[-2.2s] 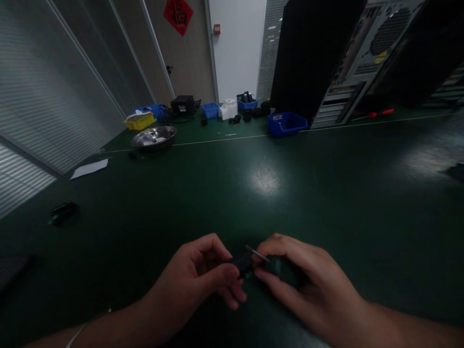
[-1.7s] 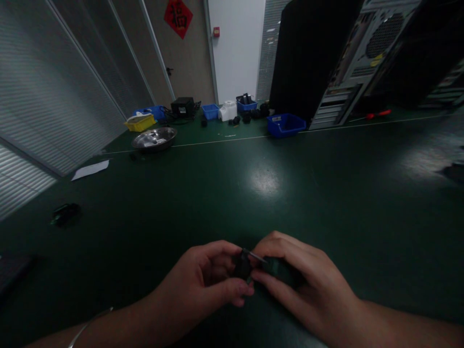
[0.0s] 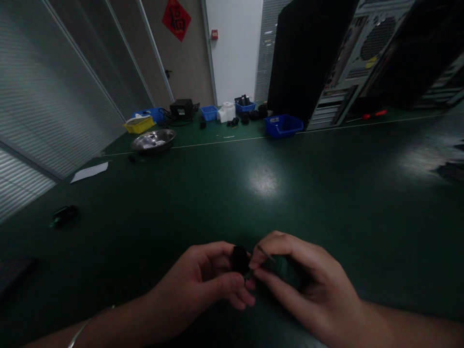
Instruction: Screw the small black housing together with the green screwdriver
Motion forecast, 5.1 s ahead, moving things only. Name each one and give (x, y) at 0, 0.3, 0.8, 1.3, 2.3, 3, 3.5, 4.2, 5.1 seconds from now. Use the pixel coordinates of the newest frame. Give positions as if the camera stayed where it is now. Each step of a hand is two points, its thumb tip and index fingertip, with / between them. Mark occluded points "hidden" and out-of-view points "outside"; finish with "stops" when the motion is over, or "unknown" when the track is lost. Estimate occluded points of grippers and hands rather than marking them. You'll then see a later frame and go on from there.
small black housing: (241, 261) (242, 262) (242, 262) (242, 262) (237, 266) (101, 180) (109, 181) (215, 234) (219, 249)
green screwdriver: (277, 264) (276, 262) (274, 258) (271, 260) (270, 265) (287, 242) (285, 240) (265, 239) (257, 250)
left hand: (252, 282)/(256, 273) (251, 283)/(256, 272) (253, 282)/(258, 267) (259, 285)/(260, 270) (259, 284)/(262, 277) (116, 168)/(118, 166) (121, 169)/(124, 167) (220, 239)/(224, 226) (225, 254)/(234, 245)
right hand: (262, 272)/(257, 270) (260, 271)/(253, 268) (258, 265)/(253, 263) (259, 266)/(252, 264) (254, 276)/(247, 272) (272, 251)/(266, 248) (271, 249)/(265, 246) (257, 249)/(244, 229) (256, 264)/(239, 235)

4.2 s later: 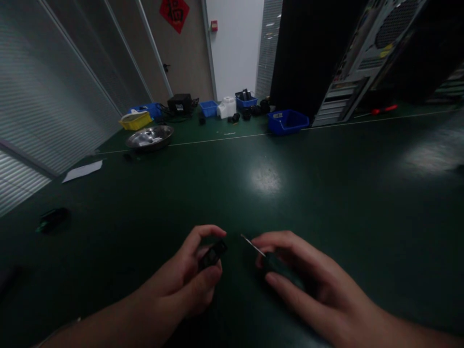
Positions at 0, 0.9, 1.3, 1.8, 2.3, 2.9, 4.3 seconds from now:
small black housing: (213, 254) (218, 271) (219, 272) stops
green screwdriver: (277, 266) (268, 284) (271, 288) stops
left hand: (219, 263)/(224, 240) (226, 279)/(236, 264) (228, 278)/(239, 270) (230, 283)/(239, 273) (231, 283)/(242, 270) (229, 288)/(243, 268) (231, 288)/(242, 272)
right hand: (267, 277)/(249, 251) (265, 297)/(244, 267) (267, 293)/(236, 273) (272, 302)/(238, 289) (272, 308)/(239, 292) (270, 305)/(238, 286) (244, 307)/(224, 273)

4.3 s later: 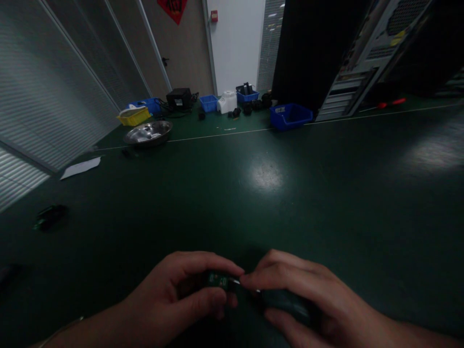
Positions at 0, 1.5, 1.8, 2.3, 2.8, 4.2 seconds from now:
small black housing: (219, 281) (218, 280) (218, 279) (218, 279) (218, 279) (215, 267)
left hand: (232, 296)/(244, 278) (217, 295)/(236, 268) (230, 295)/(243, 274) (232, 293)/(244, 272) (233, 296)/(246, 274) (224, 282)/(220, 266)
right hand: (246, 321)/(223, 280) (275, 304)/(240, 281) (281, 325)/(245, 307) (275, 315)/(239, 294) (276, 316)/(240, 293) (276, 320)/(243, 288)

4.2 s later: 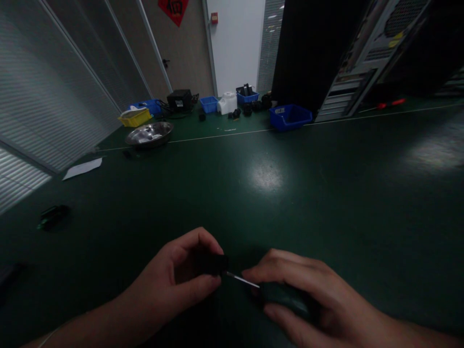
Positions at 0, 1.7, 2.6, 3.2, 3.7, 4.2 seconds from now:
small black housing: (215, 264) (214, 287) (217, 288) (216, 253) (219, 254) (220, 262)
left hand: (225, 279)/(221, 263) (232, 312)/(232, 279) (226, 305)/(222, 294) (226, 275)/(224, 255) (226, 277)/(226, 261) (215, 266)/(221, 273)
right hand: (275, 315)/(243, 284) (247, 308)/(230, 282) (273, 314)/(246, 289) (247, 304)/(229, 278) (276, 305)/(244, 275) (273, 301)/(240, 277)

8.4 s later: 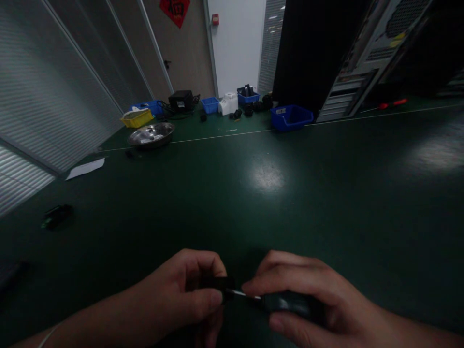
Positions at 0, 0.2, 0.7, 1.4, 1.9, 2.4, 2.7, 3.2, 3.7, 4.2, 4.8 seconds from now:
small black housing: (220, 286) (220, 286) (225, 280) (225, 271) (220, 278) (223, 270) (223, 271) (225, 278) (226, 285) (223, 270) (227, 283)
left hand: (230, 297)/(222, 301) (230, 294)/(222, 300) (227, 274)/(226, 287) (231, 280)/(247, 267) (231, 283)/(241, 280) (226, 271)/(241, 258) (223, 270)/(243, 262) (226, 274)/(246, 268) (222, 278)/(247, 279) (222, 269)/(242, 260) (225, 279)/(247, 270)
right hand: (272, 321)/(245, 298) (272, 321)/(243, 298) (244, 325)/(225, 284) (276, 317)/(247, 292) (274, 315)/(242, 289) (272, 310)/(244, 290) (273, 312)/(247, 286) (274, 311)/(247, 288) (272, 317)/(242, 296) (273, 308)/(247, 284) (273, 319)/(245, 295)

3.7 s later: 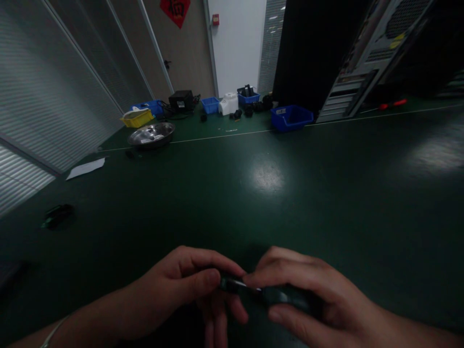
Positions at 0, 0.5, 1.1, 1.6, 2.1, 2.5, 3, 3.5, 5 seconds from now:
small black housing: (227, 283) (224, 269) (228, 282) (230, 291) (219, 264) (213, 257) (223, 258) (223, 269) (224, 266)
left hand: (223, 276)/(247, 277) (223, 267)/(243, 258) (225, 277)/(247, 268) (227, 286)/(250, 279) (225, 267)/(230, 263) (224, 264)/(224, 257) (221, 264)/(236, 234) (223, 264)/(242, 259) (225, 271)/(236, 257)
right hand: (272, 315)/(243, 293) (274, 306)/(247, 282) (274, 317)/(246, 292) (250, 316)/(233, 283) (269, 299)/(247, 277) (271, 305)/(248, 280) (270, 305)/(246, 282) (271, 308)/(248, 279) (269, 302)/(245, 277)

